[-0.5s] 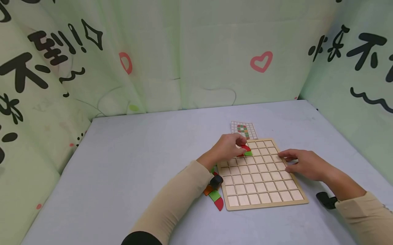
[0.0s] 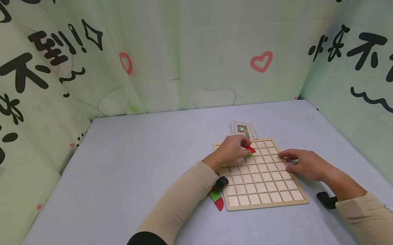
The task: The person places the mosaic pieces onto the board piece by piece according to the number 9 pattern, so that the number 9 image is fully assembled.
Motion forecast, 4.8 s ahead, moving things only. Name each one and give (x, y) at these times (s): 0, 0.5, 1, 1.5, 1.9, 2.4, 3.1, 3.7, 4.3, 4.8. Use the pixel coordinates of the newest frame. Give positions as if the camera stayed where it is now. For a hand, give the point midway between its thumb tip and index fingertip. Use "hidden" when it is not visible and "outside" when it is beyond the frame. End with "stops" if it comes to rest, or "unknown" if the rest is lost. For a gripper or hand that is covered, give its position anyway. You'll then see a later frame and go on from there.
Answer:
left hand: (254, 148) (257, 147) (260, 148) (260, 148) (260, 149) (260, 150) (261, 150) (261, 152) (263, 149) (260, 143)

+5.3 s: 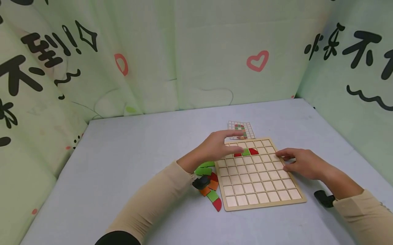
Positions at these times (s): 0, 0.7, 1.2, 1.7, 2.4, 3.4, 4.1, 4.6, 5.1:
left hand: (248, 142) (226, 147) (215, 152) (213, 158) (217, 160) (217, 161) (217, 161) (217, 160) (217, 157)

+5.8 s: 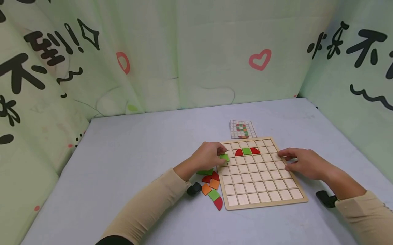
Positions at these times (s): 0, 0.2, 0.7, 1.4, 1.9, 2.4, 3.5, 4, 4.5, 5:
green square mosaic piece: (225, 158) (229, 158) (235, 159) (238, 161) stops
left hand: (230, 156) (234, 157) (240, 157) (242, 158) (244, 158) (246, 159) (246, 159) (246, 160) (244, 157) (239, 157)

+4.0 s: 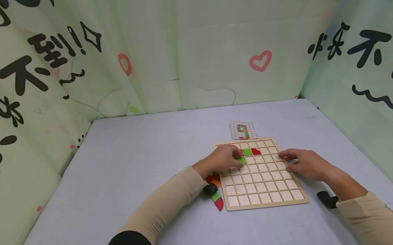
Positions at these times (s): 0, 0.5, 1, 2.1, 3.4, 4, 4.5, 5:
left hand: (247, 161) (245, 158) (239, 158) (214, 157) (211, 161) (210, 160) stops

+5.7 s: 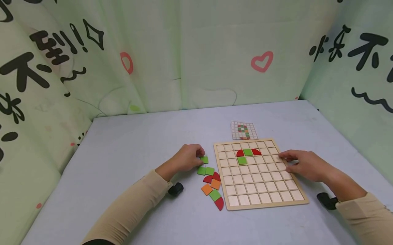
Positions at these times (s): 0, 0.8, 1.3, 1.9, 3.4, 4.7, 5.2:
green square mosaic piece: (204, 160) (208, 157) (213, 155) (222, 155) (245, 155) (257, 156) (258, 156)
left hand: (209, 159) (212, 156) (217, 155) (226, 154) (248, 154) (260, 153) (260, 153)

